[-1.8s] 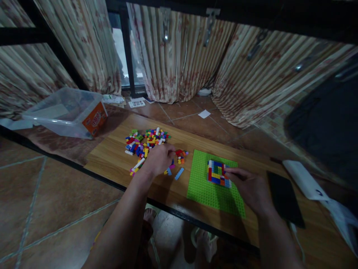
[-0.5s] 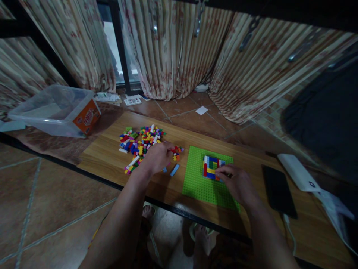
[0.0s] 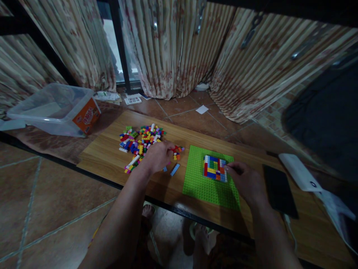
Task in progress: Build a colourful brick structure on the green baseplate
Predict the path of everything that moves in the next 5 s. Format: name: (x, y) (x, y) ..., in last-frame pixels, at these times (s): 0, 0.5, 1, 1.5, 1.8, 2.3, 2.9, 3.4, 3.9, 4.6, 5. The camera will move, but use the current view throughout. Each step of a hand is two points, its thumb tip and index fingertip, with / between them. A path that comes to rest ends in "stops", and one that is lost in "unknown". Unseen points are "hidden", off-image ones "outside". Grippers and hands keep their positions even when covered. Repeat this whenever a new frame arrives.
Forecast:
small lime green brick: hidden hidden hidden hidden hidden hidden hidden hidden (182, 142) (194, 151) (177, 141)
left hand: (170, 152)/(176, 155) (170, 152)/(176, 155) (177, 153)/(181, 155) (209, 171)/(206, 154) (215, 177)/(212, 155) (210, 171)/(207, 153) (129, 131)/(128, 122) (135, 134)/(138, 131) (185, 140)/(184, 140) (194, 152)/(196, 148) (179, 142)/(177, 138)
right hand: (226, 167)/(226, 169) (218, 171)/(225, 174) (220, 169)/(224, 174) (226, 163)/(223, 160) (221, 164)/(220, 160) (220, 164)/(220, 163) (219, 165)/(219, 169) (219, 163)/(218, 166) (216, 153)/(212, 150) (203, 154)/(197, 154) (184, 164)/(178, 165)

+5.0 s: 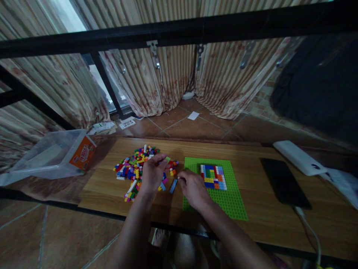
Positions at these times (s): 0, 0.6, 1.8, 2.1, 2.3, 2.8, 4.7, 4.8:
small lime green brick: (167, 159) (180, 183) stops
left hand: (169, 159)/(168, 156) (178, 167)/(180, 163) (196, 173)/(193, 158) (199, 176)/(196, 158) (201, 176)/(196, 158) (203, 178)/(200, 161) (123, 173)/(125, 163) (117, 178)/(121, 167)
right hand: (180, 179)/(176, 182) (190, 175)/(184, 170) (209, 166)/(206, 165) (207, 167)/(204, 165) (207, 167)/(203, 166) (207, 167)/(204, 168) (207, 170)/(208, 168) (207, 171)/(207, 168)

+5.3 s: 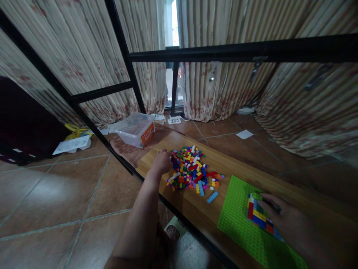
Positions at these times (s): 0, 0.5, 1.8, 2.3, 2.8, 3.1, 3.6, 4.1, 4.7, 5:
dark blue brick: hidden hidden (260, 210) (259, 203) stops
left hand: (170, 164)/(174, 157) (199, 167)/(199, 160) (264, 203)/(261, 204) (245, 194)/(250, 196) (251, 204)/(257, 208) (253, 205)/(257, 206) (252, 204)/(255, 208) (253, 204)/(254, 206) (258, 202)/(254, 192) (259, 204)/(254, 193)
right hand: (259, 201)/(259, 199) (287, 198)/(278, 193) (260, 216)/(256, 203) (261, 210)/(257, 198) (260, 208)/(257, 197) (259, 207)/(257, 198) (259, 207)/(254, 200) (263, 209)/(256, 199) (280, 206)/(271, 199) (281, 207)/(273, 201)

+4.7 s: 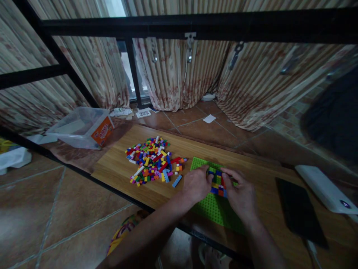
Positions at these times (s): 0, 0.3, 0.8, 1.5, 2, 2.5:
left hand: (211, 176)/(209, 168) (212, 177)/(209, 169) (174, 150)/(177, 145) (182, 153)/(184, 148) (170, 156)/(172, 154) (172, 158)/(174, 157)
right hand: (224, 174)/(219, 171) (224, 175)/(220, 172) (182, 190)/(171, 183) (179, 183)/(173, 181) (185, 181)/(179, 181) (185, 179)/(181, 178)

